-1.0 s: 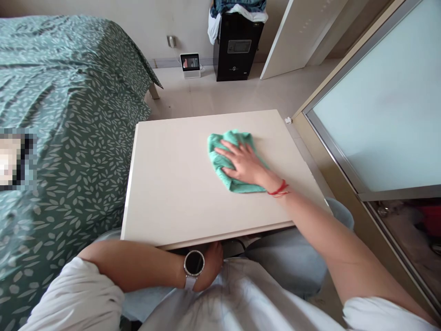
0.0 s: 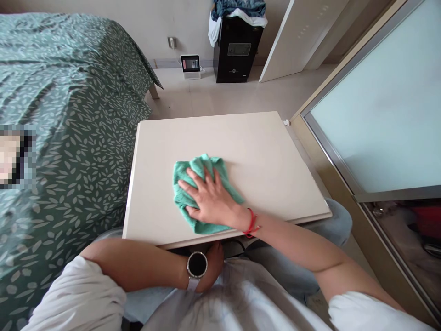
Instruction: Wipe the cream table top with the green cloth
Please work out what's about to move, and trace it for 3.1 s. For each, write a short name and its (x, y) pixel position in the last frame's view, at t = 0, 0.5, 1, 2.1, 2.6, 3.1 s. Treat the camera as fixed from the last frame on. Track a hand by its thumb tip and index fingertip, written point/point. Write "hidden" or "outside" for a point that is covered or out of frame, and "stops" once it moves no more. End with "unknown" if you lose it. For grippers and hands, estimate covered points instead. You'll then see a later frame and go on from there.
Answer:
green cloth: (205, 193) (150, 209) (210, 195) (226, 204) (161, 215) (246, 209)
right hand: (187, 206)/(178, 182) (136, 229)/(118, 215) (196, 208)/(185, 186) (204, 218)/(199, 191) (151, 240)/(135, 222) (229, 223)/(219, 198)

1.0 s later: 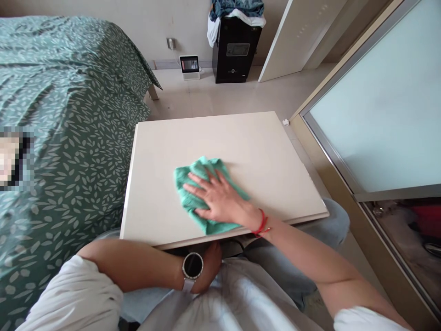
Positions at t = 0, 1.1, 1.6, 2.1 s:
green cloth: (207, 195) (223, 204) (159, 215) (243, 209)
right hand: (194, 209)/(182, 186) (202, 219)/(196, 191) (148, 240)/(133, 223) (227, 223)/(217, 198)

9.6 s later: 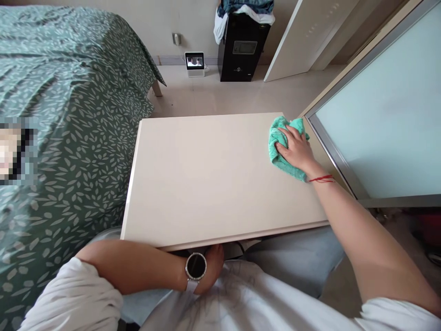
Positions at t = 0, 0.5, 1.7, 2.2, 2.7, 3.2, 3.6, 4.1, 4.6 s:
green cloth: (289, 147) (308, 187) (146, 185) (159, 200) (260, 163) (311, 189) (254, 185) (152, 208) (197, 207)
right hand: (274, 143)/(274, 129) (294, 181)/(294, 164) (128, 205)/(117, 184) (156, 220)/(132, 211) (246, 168)/(238, 150) (297, 182)/(297, 164) (234, 188)/(231, 165) (141, 232)/(123, 212) (190, 226)/(170, 211)

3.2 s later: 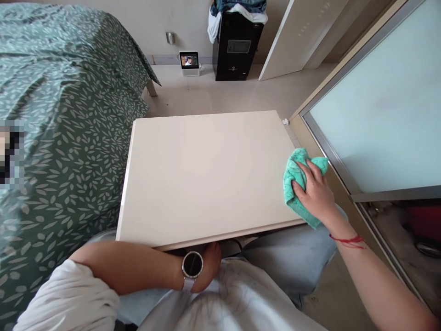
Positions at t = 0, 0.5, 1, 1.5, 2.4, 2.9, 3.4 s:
green cloth: (305, 185) (249, 182) (148, 208) (193, 206) (240, 207) (159, 216) (253, 210)
right hand: (291, 179)/(291, 161) (230, 186)/(227, 164) (137, 233)/(118, 214) (187, 225)/(166, 211) (220, 221)/(210, 195) (153, 243)/(131, 230) (235, 222)/(225, 197)

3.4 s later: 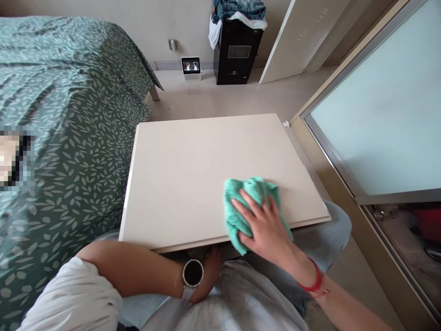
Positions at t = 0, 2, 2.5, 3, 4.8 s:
green cloth: (254, 212) (147, 149) (183, 145) (269, 129) (139, 179)
right hand: (236, 225)/(226, 199) (124, 167)/(125, 152) (173, 161)/(160, 146) (253, 123)/(255, 113) (119, 200)/(112, 183)

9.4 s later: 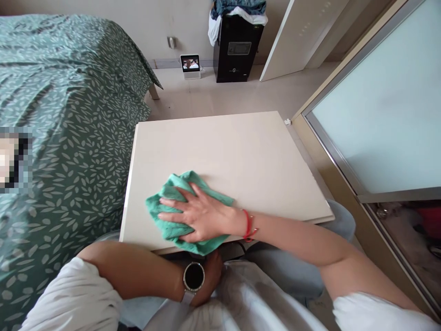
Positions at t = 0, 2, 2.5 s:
green cloth: (189, 211) (143, 209) (175, 222)
right hand: (178, 233)/(159, 215) (129, 238)/(110, 217) (159, 252)/(144, 226)

